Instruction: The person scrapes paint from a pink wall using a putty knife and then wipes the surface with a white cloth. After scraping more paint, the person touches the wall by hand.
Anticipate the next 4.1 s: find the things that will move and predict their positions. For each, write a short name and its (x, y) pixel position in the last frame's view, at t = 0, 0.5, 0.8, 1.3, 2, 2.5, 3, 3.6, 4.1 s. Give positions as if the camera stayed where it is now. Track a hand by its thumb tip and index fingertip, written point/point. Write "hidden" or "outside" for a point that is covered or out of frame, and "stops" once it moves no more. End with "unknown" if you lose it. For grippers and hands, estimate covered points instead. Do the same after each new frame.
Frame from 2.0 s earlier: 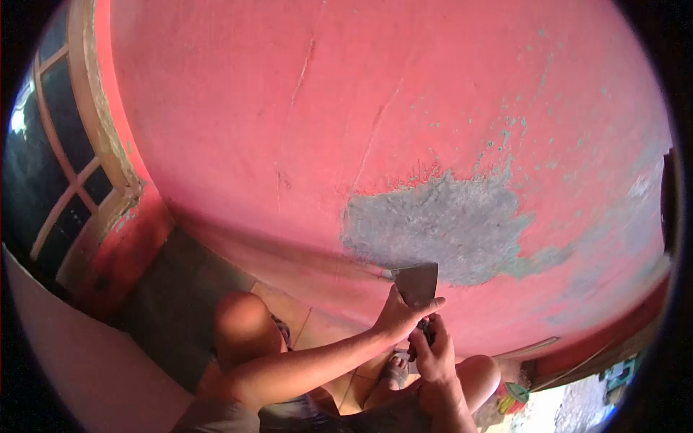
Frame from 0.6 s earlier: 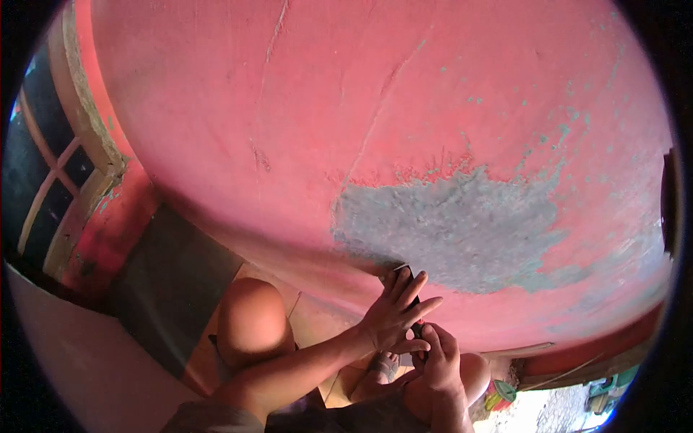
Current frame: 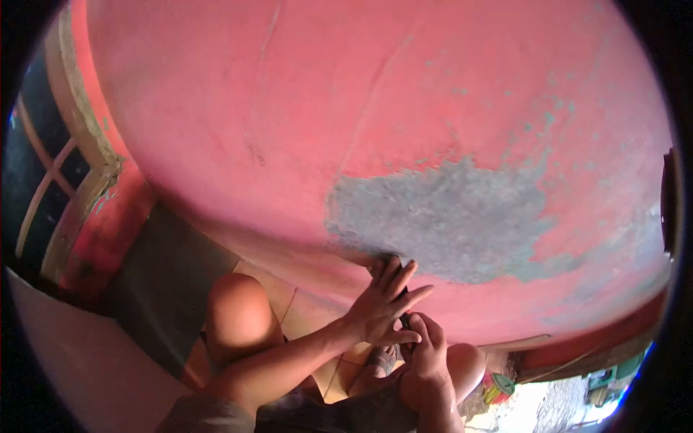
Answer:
putty knife with black and orange handle: (403, 299) (419, 304) (391, 311) (387, 308) (372, 307) stops
left hand: (420, 340)/(428, 283) (398, 312)/(392, 298) (386, 292)/(395, 299) (384, 282)/(388, 296) (373, 281)/(370, 291) stops
right hand: (417, 315)/(402, 318) (423, 332)/(419, 325) (409, 311)/(419, 307) (396, 283)/(391, 284) (388, 281)/(380, 285) (387, 282)/(382, 285) (390, 276)/(384, 279) (391, 278)/(384, 281) (388, 281)/(383, 286)

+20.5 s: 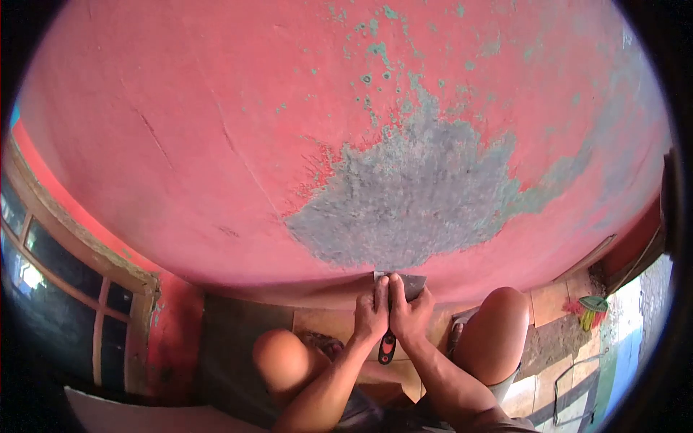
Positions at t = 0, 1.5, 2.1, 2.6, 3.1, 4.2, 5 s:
left hand: (382, 281)/(391, 292) (383, 276)/(389, 281) (384, 281)/(389, 282) (384, 278)/(389, 278) (383, 275)/(388, 281) (385, 275)/(390, 277) (388, 273)/(392, 274)

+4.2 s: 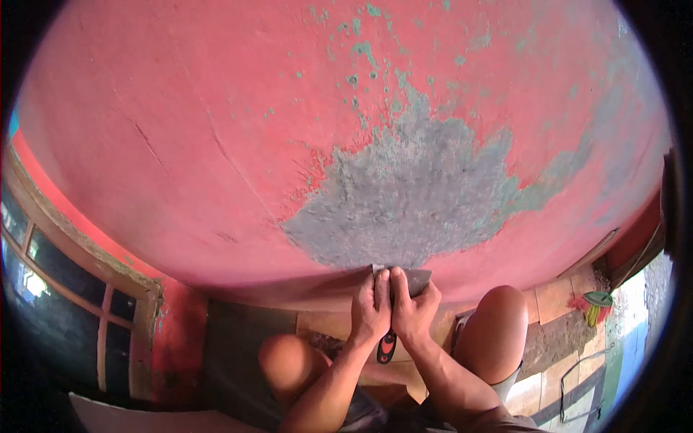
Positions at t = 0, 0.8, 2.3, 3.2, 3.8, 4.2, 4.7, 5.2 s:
left hand: (385, 277)/(390, 279) (388, 275)/(392, 276) (386, 277)/(391, 279) (396, 279)/(400, 280) (399, 275)/(404, 277) (388, 286)/(399, 286) (379, 280)/(388, 283) (381, 283)/(386, 281)
right hand: (398, 274)/(398, 280) (402, 270)/(400, 281) (401, 273)/(400, 283) (408, 274)/(406, 282) (413, 276)/(412, 285) (405, 279)/(401, 287) (395, 273)/(396, 280) (395, 276)/(396, 285)

